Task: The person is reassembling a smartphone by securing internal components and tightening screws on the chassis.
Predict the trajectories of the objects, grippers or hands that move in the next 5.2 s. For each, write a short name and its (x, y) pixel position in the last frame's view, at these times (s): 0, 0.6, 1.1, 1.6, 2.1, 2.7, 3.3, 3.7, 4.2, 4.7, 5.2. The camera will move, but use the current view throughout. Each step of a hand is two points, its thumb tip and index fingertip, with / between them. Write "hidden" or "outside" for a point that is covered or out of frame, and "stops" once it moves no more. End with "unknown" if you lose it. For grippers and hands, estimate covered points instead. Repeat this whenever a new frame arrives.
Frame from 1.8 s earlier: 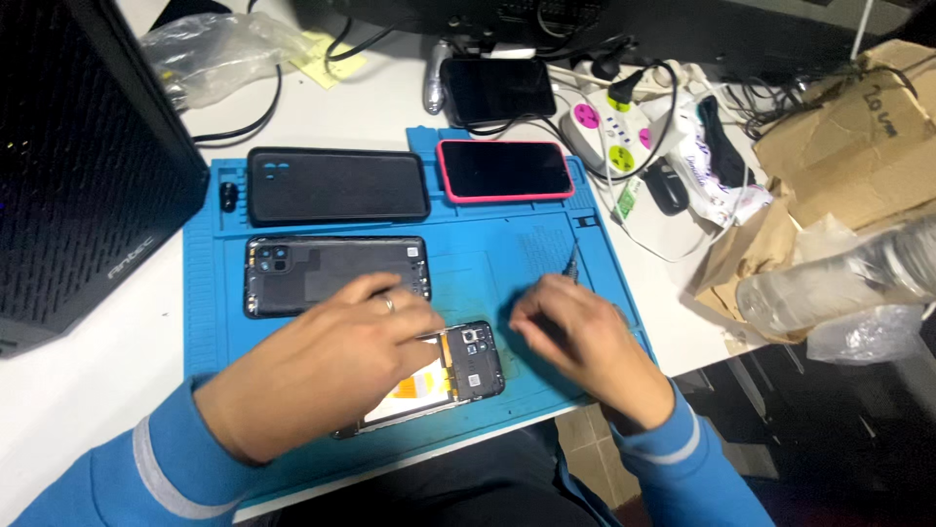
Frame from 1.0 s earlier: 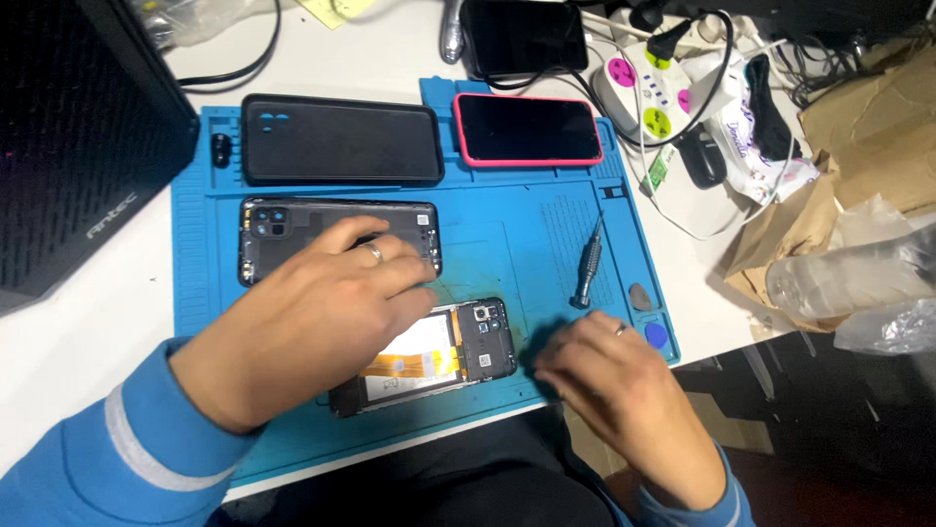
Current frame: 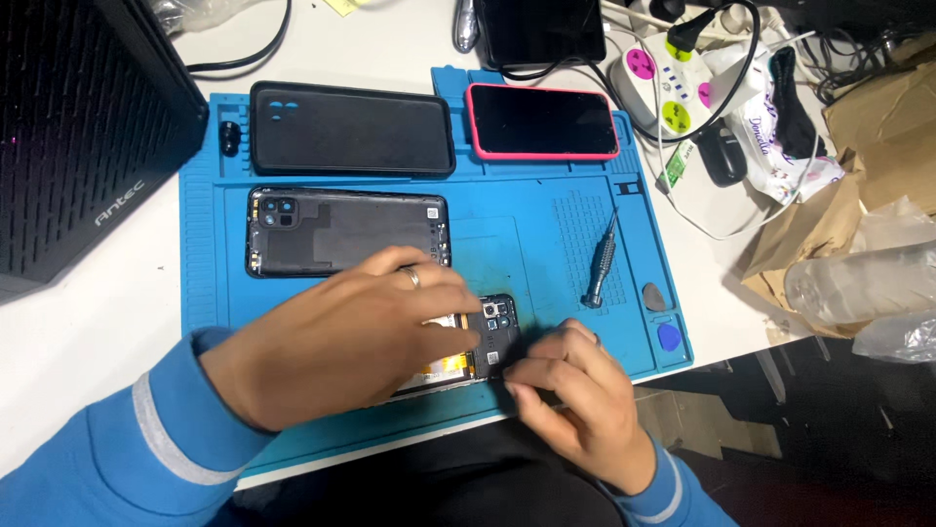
left hand: (434, 341)/(459, 352) (445, 353)/(443, 370) (435, 347)/(435, 369) (426, 375)/(454, 367) (417, 366)/(471, 355) (420, 369)/(473, 349) (427, 367)/(464, 352) (426, 367)/(464, 352) (423, 372)/(463, 355) stops
right hand: (513, 384)/(514, 377) (479, 382)/(476, 373) (481, 387)/(478, 372) (517, 375)/(513, 356) (580, 325)/(580, 310) (535, 341)/(532, 330) (515, 400)/(522, 389) (511, 393)/(510, 387) (504, 375)/(507, 367) stops

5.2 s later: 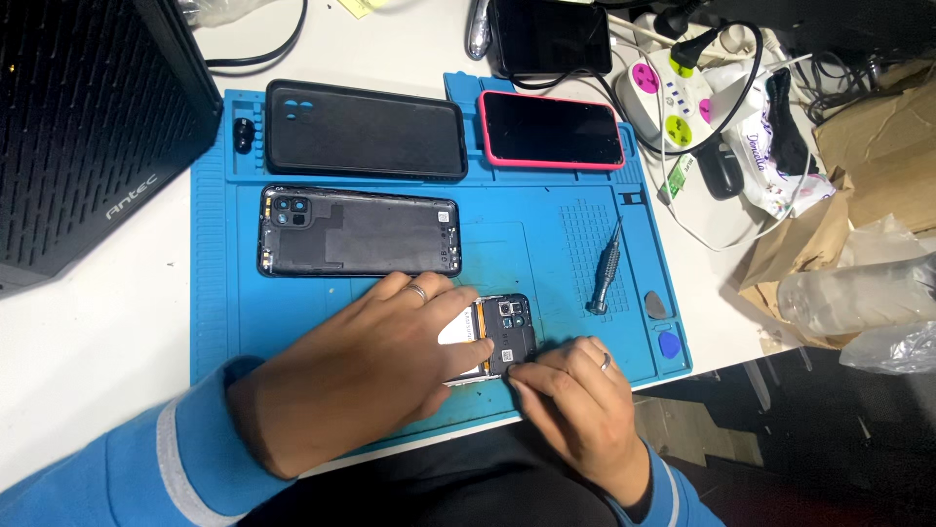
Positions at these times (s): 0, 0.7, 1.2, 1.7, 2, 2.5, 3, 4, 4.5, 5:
right hand: (516, 378)/(516, 370) (514, 378)/(520, 368) (526, 375)/(520, 362) (504, 400)/(508, 390) (479, 395)/(485, 396) (513, 381)/(517, 378) (493, 380)/(498, 381) (549, 372)/(546, 358) (516, 392)/(517, 386) (517, 378)/(523, 376)

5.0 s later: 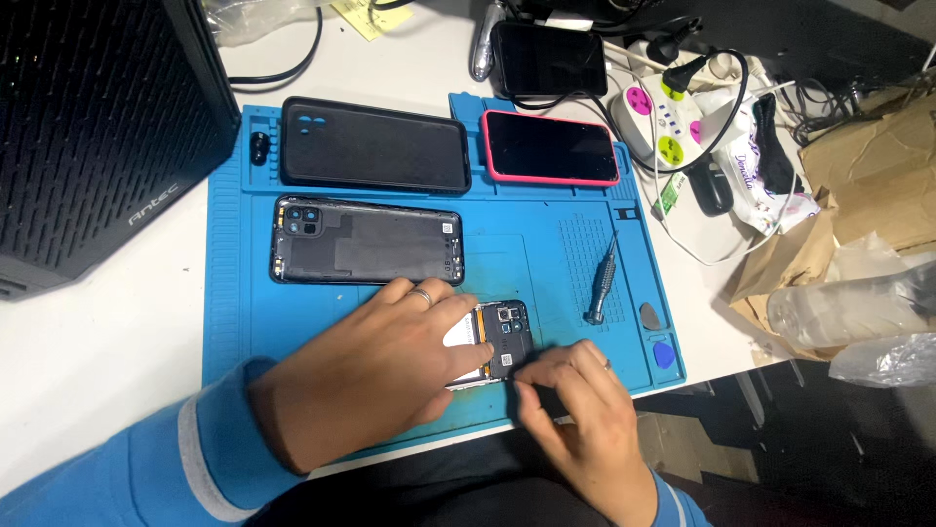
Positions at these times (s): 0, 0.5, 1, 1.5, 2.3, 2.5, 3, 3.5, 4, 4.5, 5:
dark metal precision screwdriver: (603, 278) (603, 278) (603, 278) (603, 278) (611, 266) (620, 275) (631, 295) (646, 342) (585, 375) (576, 376) (565, 378)
left hand: (435, 386)/(465, 362) (438, 384)/(465, 362) (439, 386)/(467, 361) (438, 382)/(468, 360) (450, 382)/(479, 359) (454, 379)/(479, 355) (452, 369)/(483, 356) (447, 376)/(487, 359) (437, 368)/(477, 363) stops
right hand: (519, 384)/(525, 383) (510, 385)/(515, 380) (513, 387)/(519, 385) (517, 386)/(513, 380) (599, 311)/(581, 285) (623, 307)/(605, 296) (639, 309)/(617, 290) (628, 352)/(645, 330) (577, 383)/(584, 368) (569, 385)/(574, 366) (580, 384)/(560, 367)

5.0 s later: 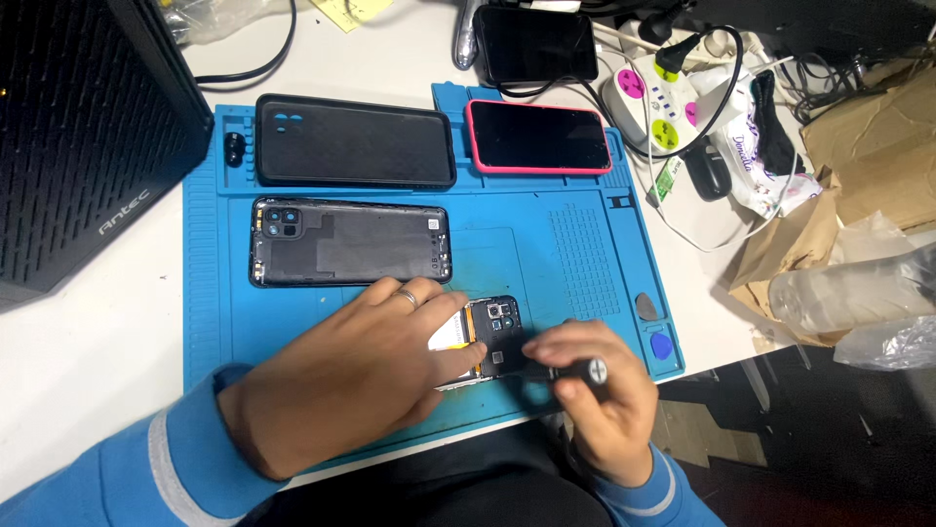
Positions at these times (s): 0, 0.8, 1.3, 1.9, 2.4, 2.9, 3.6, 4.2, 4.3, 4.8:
left hand: (424, 373)/(464, 358) (424, 376)/(467, 359) (425, 378)/(462, 361) (451, 373)/(474, 350) (451, 373)/(470, 354) (457, 368)/(467, 356) (457, 369)/(469, 355) (451, 366)/(461, 360) stops
right hand: (566, 380)/(547, 362) (578, 372)/(566, 352) (560, 386)/(570, 378) (577, 379)/(559, 364) (562, 374)/(577, 365) (565, 389)/(568, 371) (570, 380)/(577, 364) (560, 383)/(582, 376) (563, 383)/(575, 366) (556, 396)/(561, 381)

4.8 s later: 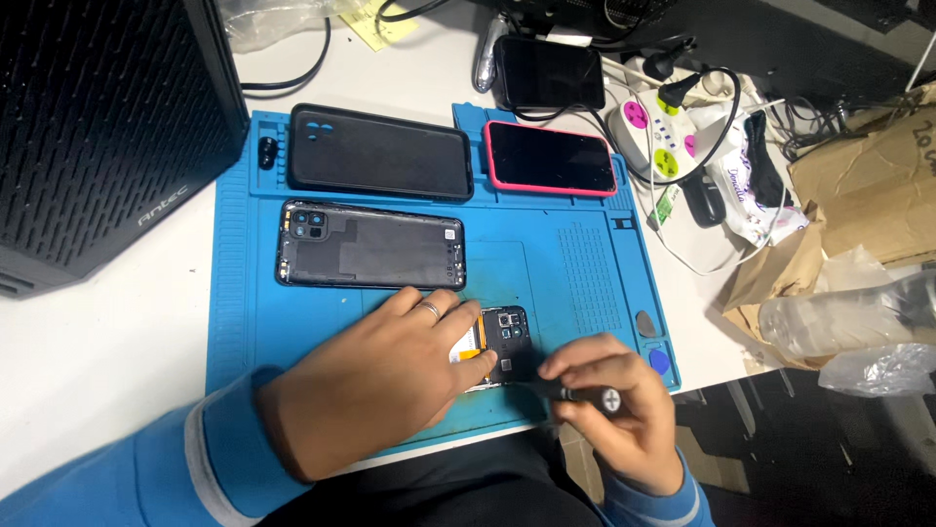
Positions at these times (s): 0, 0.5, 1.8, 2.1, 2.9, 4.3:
right hand: (569, 399)/(573, 386) (560, 390)/(577, 373) (560, 387)/(571, 372) (557, 389)/(570, 375) (558, 378)/(552, 361) (552, 380)/(562, 366)

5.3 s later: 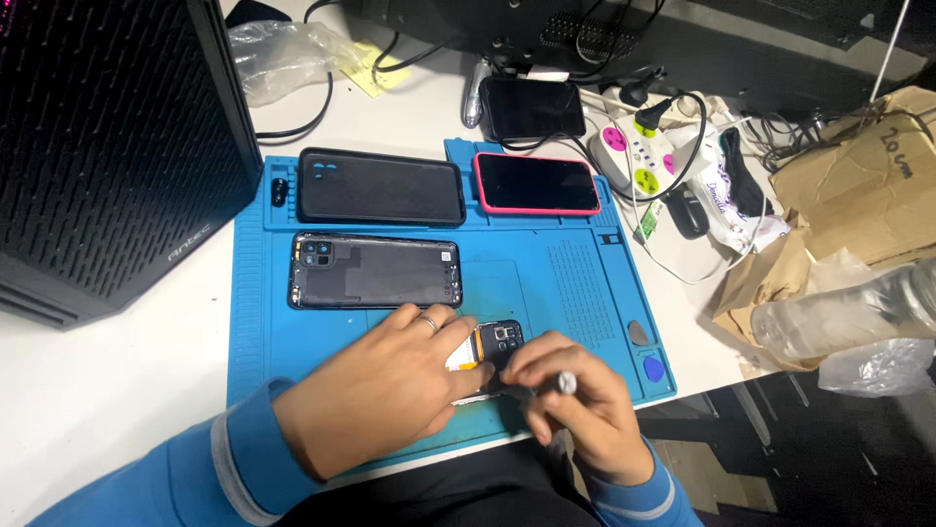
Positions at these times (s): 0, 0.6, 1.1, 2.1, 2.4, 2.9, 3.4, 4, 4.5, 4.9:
dark metal precision screwdriver: (532, 389) (544, 387) (546, 376) (604, 345) (616, 340) (603, 336) (601, 334) (602, 334) (591, 354) (583, 357)
left hand: (449, 396)/(472, 378) (449, 395)/(467, 380) (445, 401)/(474, 377) (439, 396)/(482, 379) (434, 397)/(481, 386) (432, 408)/(476, 389) stops
right hand: (542, 389)/(532, 380) (537, 391)/(550, 380) (526, 392)/(545, 370) (611, 342)/(614, 337) (629, 333)/(630, 330) (620, 329)/(621, 325) (613, 329)/(613, 323) (616, 325)/(612, 321) (590, 350)/(587, 347) (578, 356)/(577, 354)

